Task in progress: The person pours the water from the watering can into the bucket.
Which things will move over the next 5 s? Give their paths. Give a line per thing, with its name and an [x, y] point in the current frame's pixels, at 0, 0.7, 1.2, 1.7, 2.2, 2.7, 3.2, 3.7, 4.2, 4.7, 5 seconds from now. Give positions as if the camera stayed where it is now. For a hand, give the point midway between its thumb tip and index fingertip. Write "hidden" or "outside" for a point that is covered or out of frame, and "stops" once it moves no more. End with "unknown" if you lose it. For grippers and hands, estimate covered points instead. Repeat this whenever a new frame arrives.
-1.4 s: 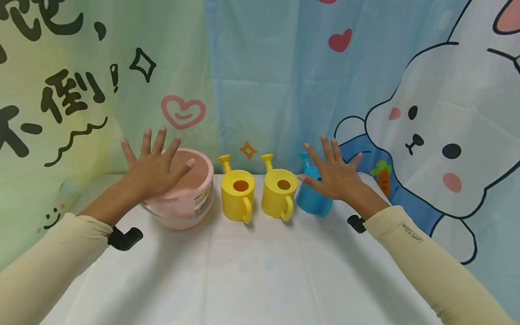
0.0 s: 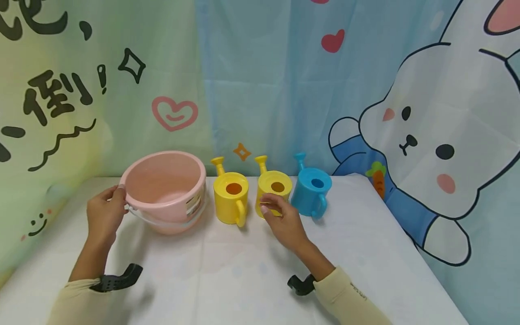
yellow watering can: [231, 198] [231, 198] [231, 200] [235, 202] [242, 198] [242, 195] [245, 194] [246, 192] [243, 193] [243, 189] [243, 186]
left hand: [132, 183] [140, 184] stops
right hand: [269, 200] [246, 209] [250, 208] [256, 209] [264, 206] [271, 200] [278, 192] [279, 188] [276, 184] stops

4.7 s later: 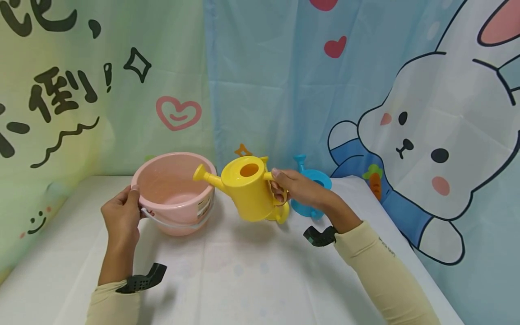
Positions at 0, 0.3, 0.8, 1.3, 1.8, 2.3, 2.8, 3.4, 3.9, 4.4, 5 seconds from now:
yellow watering can: [249, 188] [250, 186] [251, 183] [251, 183] [252, 184] [251, 180] [250, 176] [249, 172] [250, 170] stops
right hand: [279, 182] [279, 180] [279, 176] [279, 172] [281, 168] [279, 162] [276, 157] [273, 150] [270, 147] [267, 145] [266, 144]

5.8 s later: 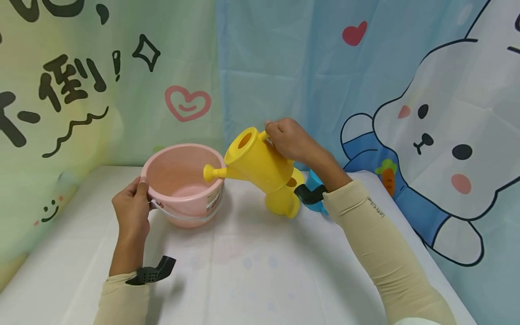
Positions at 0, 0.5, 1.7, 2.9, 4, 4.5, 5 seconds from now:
yellow watering can: [259, 162] [258, 159] [256, 157] [256, 155] stops
right hand: [278, 136] [274, 133] [272, 131] [269, 127] [267, 124] stops

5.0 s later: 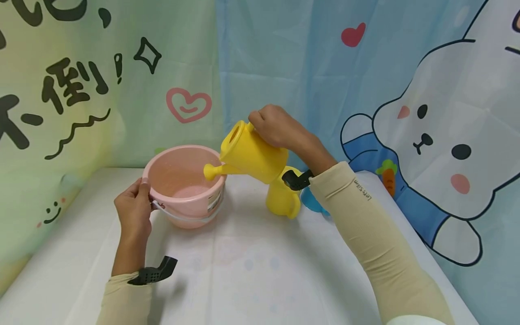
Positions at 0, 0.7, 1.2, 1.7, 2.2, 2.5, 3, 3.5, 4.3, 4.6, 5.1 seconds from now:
right hand: [266, 125] [265, 123] [264, 123] [262, 123] [261, 121] [259, 119] [258, 118] [259, 118] stops

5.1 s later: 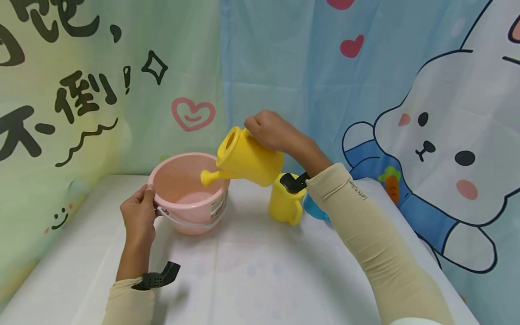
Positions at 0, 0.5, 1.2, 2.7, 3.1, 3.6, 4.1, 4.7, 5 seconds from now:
yellow watering can: [250, 158] [249, 159] [248, 161] [257, 172] [252, 185] [251, 194] [251, 197] stops
right hand: [262, 130] [265, 132] [277, 139] [279, 179] [273, 190] [271, 198] [270, 199] [270, 203] [272, 205]

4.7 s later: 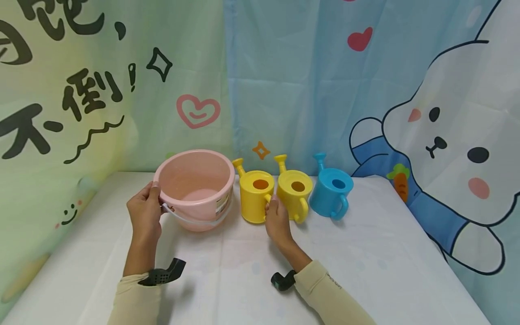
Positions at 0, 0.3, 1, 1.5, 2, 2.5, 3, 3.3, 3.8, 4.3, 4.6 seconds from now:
right hand: [276, 200] [277, 202] [278, 206] [279, 205] [289, 208] [321, 205] [313, 203] [308, 203] [306, 205] [312, 202] [317, 201]

